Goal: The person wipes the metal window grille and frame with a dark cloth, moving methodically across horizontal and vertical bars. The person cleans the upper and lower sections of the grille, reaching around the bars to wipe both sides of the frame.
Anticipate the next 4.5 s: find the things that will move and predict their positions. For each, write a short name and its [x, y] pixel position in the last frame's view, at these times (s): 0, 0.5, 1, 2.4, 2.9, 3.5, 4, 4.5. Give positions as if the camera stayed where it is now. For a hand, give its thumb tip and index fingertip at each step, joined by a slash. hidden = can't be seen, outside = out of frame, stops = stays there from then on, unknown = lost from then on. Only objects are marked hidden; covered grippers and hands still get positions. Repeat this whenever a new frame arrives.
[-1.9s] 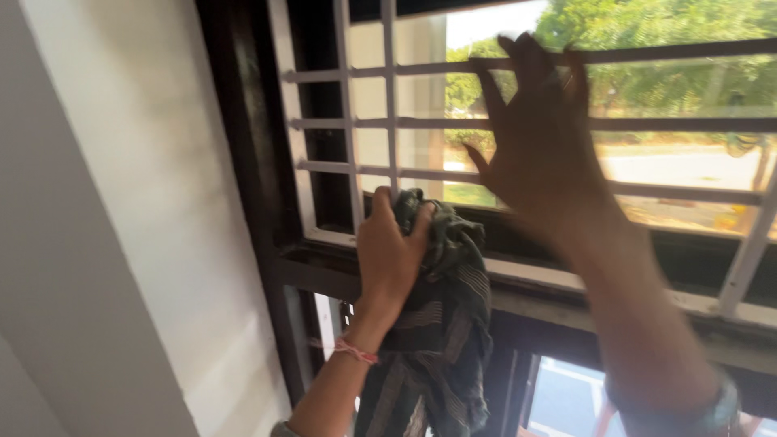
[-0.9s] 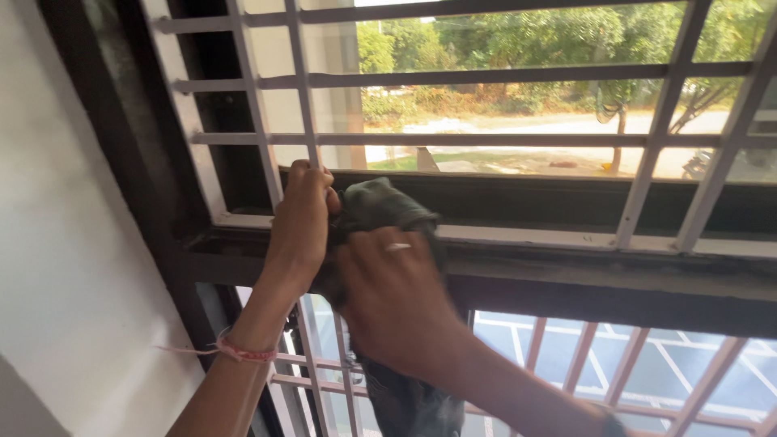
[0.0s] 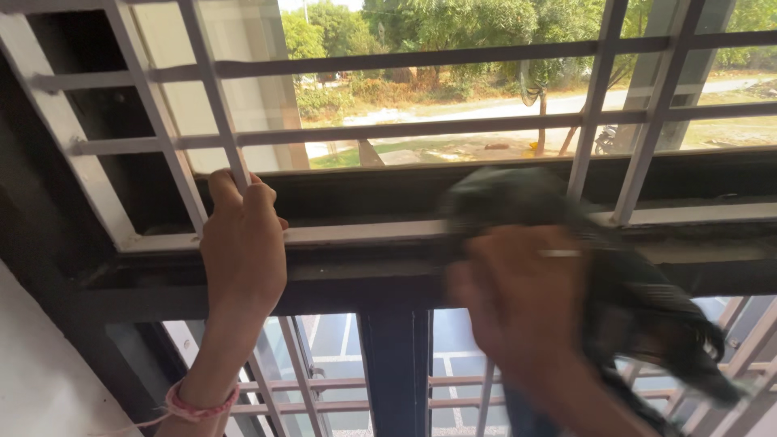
dark striped cloth: [601, 297] [658, 280] [715, 274] [678, 308] [602, 325] [684, 379] [716, 372] [746, 366]
left hand: [256, 191]/[259, 193] [259, 196]/[249, 190] [263, 196]/[252, 193] [301, 210]/[199, 180] [530, 166]/[508, 179] [526, 172]/[505, 176] [528, 172]/[512, 173] [517, 177]/[501, 181]
right hand: [457, 278]/[474, 270] [542, 264]/[551, 249] [619, 247]/[613, 237] [542, 232]/[558, 219] [537, 253]/[551, 223] [621, 234]/[624, 232] [663, 235]/[665, 252] [682, 236]/[676, 251]

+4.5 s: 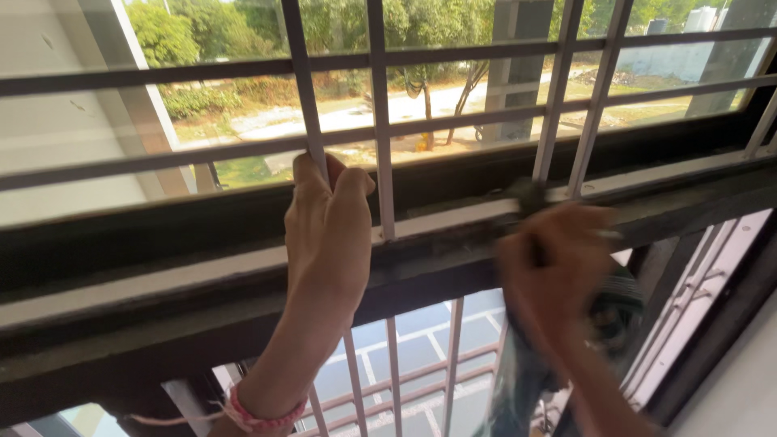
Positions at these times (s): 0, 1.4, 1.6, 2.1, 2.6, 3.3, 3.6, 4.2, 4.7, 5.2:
dark striped cloth: [571, 328] [565, 333] [525, 340] [517, 344] [493, 345] [564, 290] [568, 299] [604, 297] [606, 285] [613, 289]
left hand: [357, 184]/[347, 188] [343, 189]/[335, 184] [343, 193]/[335, 185] [339, 195]/[330, 185] [326, 200]/[319, 189] [347, 206]/[272, 156] [552, 148]/[508, 95] [511, 121]/[505, 123] stops
right hand: [516, 221]/[513, 235] [577, 208]/[565, 215] [430, 293]/[432, 292] [452, 289]/[448, 284] [483, 275]/[474, 268] [521, 177]/[542, 176] [537, 170]/[549, 169] [580, 236]/[577, 214] [549, 271]/[553, 249] [581, 265]/[582, 247]

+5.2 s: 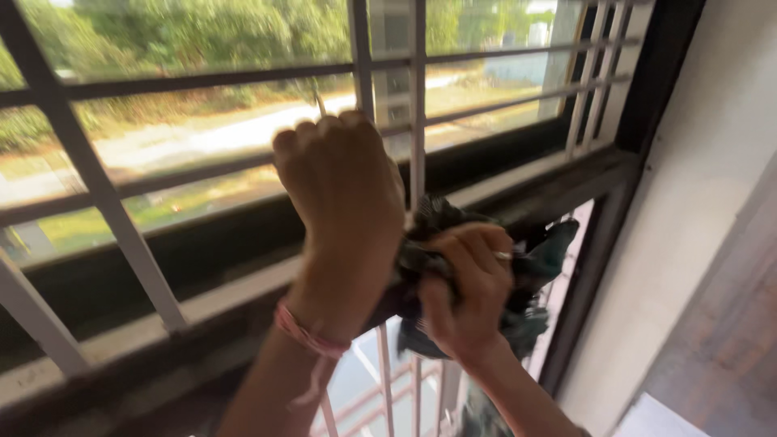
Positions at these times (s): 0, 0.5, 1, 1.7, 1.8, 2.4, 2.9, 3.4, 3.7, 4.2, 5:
dark striped cloth: [486, 303] [452, 313] [449, 309] [528, 296] [549, 274] [523, 280] [475, 283] [517, 286] [495, 297] [507, 211] [509, 242]
left hand: [366, 147]/[355, 151] [364, 149]/[353, 155] [366, 145]/[351, 147] [362, 158]/[354, 159] [363, 162]/[354, 162] [353, 165]/[345, 171] [351, 155]/[343, 164] [329, 165]/[318, 172] [327, 158]/[318, 168] [330, 164]/[316, 162] [447, 67]/[431, 128]
right hand: [455, 283]/[454, 264] [455, 281]/[451, 265] [435, 291]/[435, 271] [547, 203]/[545, 197] [574, 170]/[564, 164] [520, 174]/[535, 171] [486, 220]/[488, 200] [540, 183]/[538, 171] [487, 213]/[490, 207] [483, 93]/[486, 100] [480, 189]/[481, 181]

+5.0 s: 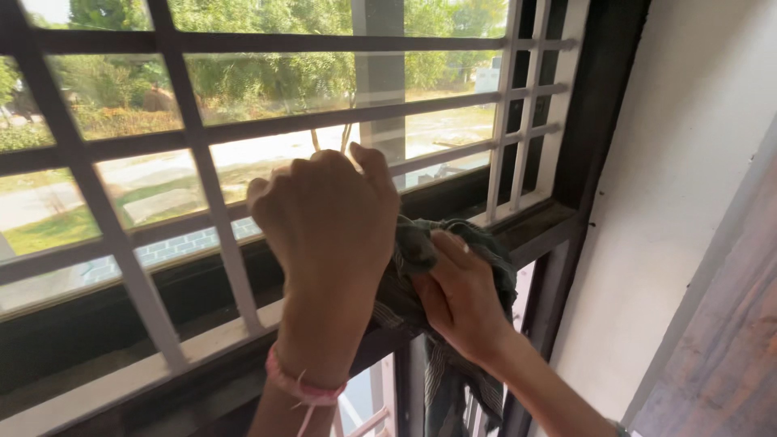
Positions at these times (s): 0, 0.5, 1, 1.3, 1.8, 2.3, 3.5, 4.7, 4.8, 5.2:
dark striped cloth: [449, 316] [510, 270] [517, 284] [558, 311] [553, 306] [570, 289] [584, 322] [587, 154] [592, 166] [584, 245]
left hand: [358, 131]/[349, 195] [347, 142]/[350, 207] [418, 145]/[399, 168] [401, 143]/[395, 158] [398, 143]/[390, 158] [392, 142]/[382, 158] [383, 137]/[375, 153] [368, 136]/[361, 166] [366, 145]/[364, 164] [359, 152]/[354, 170]
right hand: [418, 254]/[419, 244] [450, 311]/[466, 287] [438, 301]/[436, 266] [546, 208]/[541, 198] [570, 201]/[566, 181] [587, 183]/[571, 182] [550, 179]/[564, 183] outside outside [605, 129]/[583, 88]

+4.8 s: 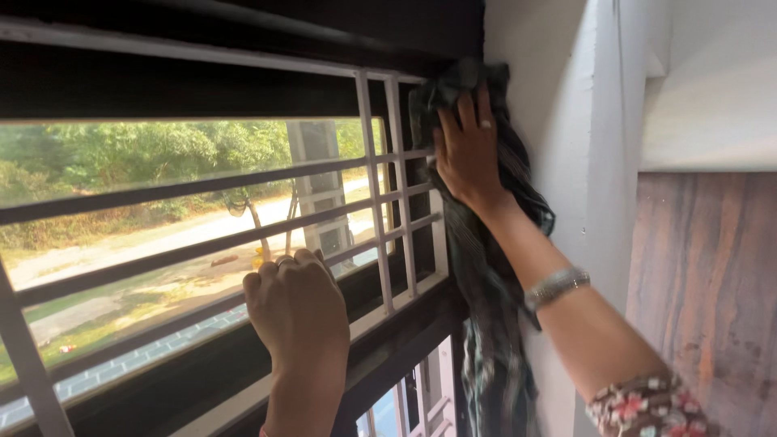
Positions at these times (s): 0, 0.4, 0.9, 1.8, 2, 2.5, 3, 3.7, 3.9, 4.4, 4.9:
dark striped cloth: [483, 255] [488, 317] [480, 312] [453, 337] [426, 350] [409, 290] [408, 229] [408, 234] [353, 174] [441, 178] [459, 283]
left hand: [312, 261]/[311, 275] [306, 267]/[303, 280] [314, 247]/[308, 265] [312, 242]/[309, 256] [312, 239]/[308, 251] [316, 244]/[308, 253] [314, 228]/[308, 246] [317, 250]/[313, 261] [320, 259]/[313, 266] [311, 248]/[305, 259] [312, 243]/[307, 262]
right hand: [440, 130]/[444, 106] [484, 230]/[463, 205] [445, 252]/[442, 228] [450, 279]/[438, 261] [417, 295]/[394, 271] [414, 253]/[399, 224] [353, 88]/[353, 84] [428, 101]/[418, 80] [270, 5]/outside [452, 43]/[462, 6] [465, 244]/[465, 205]

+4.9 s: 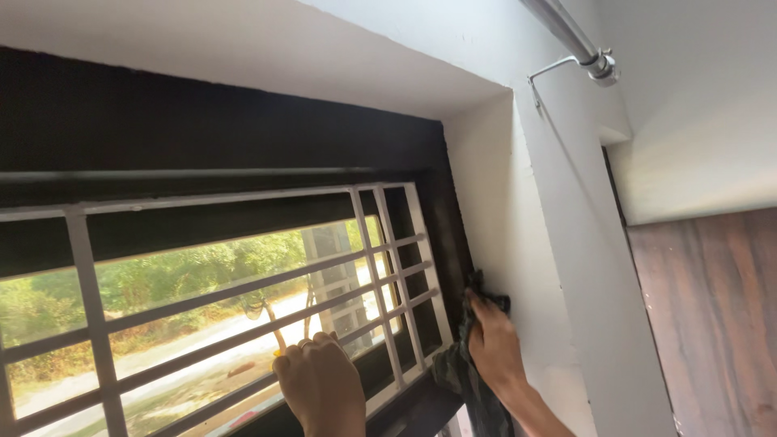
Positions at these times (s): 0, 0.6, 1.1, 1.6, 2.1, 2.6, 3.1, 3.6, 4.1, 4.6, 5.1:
dark striped cloth: [476, 364] [403, 395] outside outside outside outside outside outside outside outside [442, 429]
left hand: [330, 338]/[326, 357] [340, 340]/[336, 350] [333, 337]/[327, 350] [333, 341]/[330, 354] [343, 344]/[336, 349] [347, 374]/[336, 352] outside outside unknown
right hand: [476, 323]/[469, 285] [410, 371]/[406, 326] [408, 429]/[390, 414] outside [343, 436]/[338, 398] outside/[328, 409] [328, 417]/[327, 401] [314, 416]/[315, 400] outside outside [235, 326]/[238, 299]

